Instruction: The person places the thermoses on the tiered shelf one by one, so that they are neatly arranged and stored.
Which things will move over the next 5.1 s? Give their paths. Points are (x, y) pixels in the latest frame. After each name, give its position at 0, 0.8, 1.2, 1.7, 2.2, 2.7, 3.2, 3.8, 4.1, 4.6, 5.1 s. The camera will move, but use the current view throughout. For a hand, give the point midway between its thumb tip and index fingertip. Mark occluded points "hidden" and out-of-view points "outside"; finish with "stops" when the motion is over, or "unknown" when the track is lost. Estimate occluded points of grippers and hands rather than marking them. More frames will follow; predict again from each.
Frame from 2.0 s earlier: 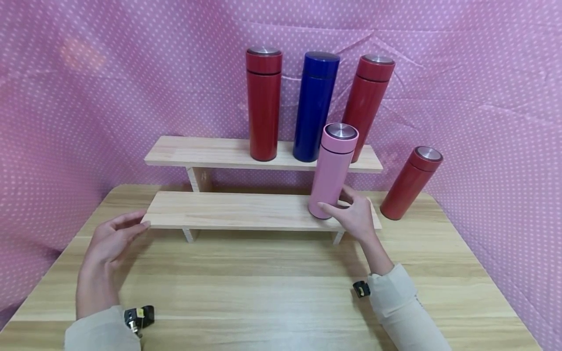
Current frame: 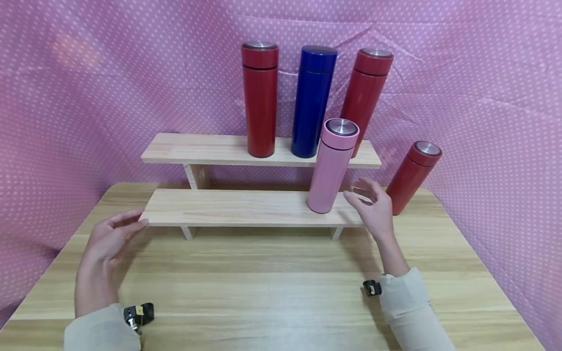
right hand: (348, 185) (388, 187) (401, 192) (407, 196) (403, 194) (396, 192) stops

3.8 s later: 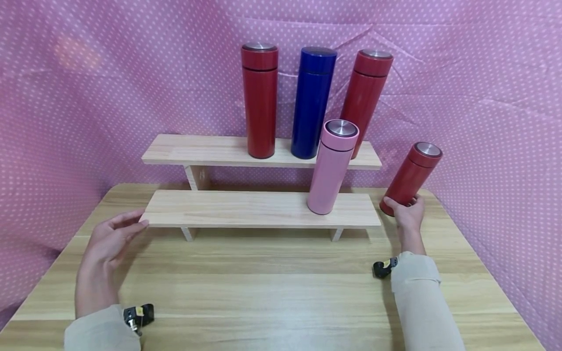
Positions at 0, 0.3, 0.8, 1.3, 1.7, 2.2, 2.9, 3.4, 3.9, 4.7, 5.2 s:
red thermos: (410, 178) (410, 179) (410, 179) (416, 177) (424, 175) (431, 171) (433, 160) (428, 158) (421, 158) (415, 153) (401, 153)
right hand: (394, 195) (395, 194) (393, 195) (393, 192) (396, 191) (398, 188) (394, 179) (389, 179) (382, 180) (374, 179) (361, 181)

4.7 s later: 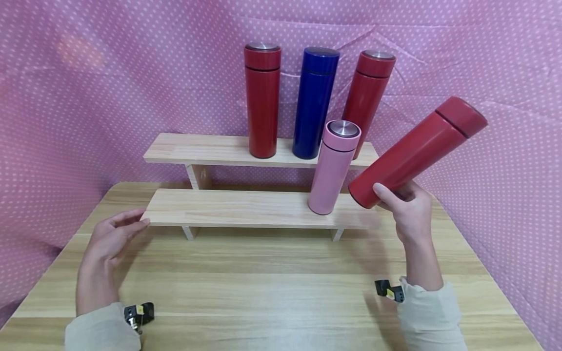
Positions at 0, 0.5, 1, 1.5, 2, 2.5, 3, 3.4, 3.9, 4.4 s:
red thermos: (417, 153) (402, 153) (386, 156) (366, 158) (346, 161) (327, 158) (304, 159) (290, 163) (284, 166) (283, 167)
right hand: (376, 179) (363, 181) (349, 187) (332, 188) (316, 193) (300, 189) (285, 187) (274, 190) stops

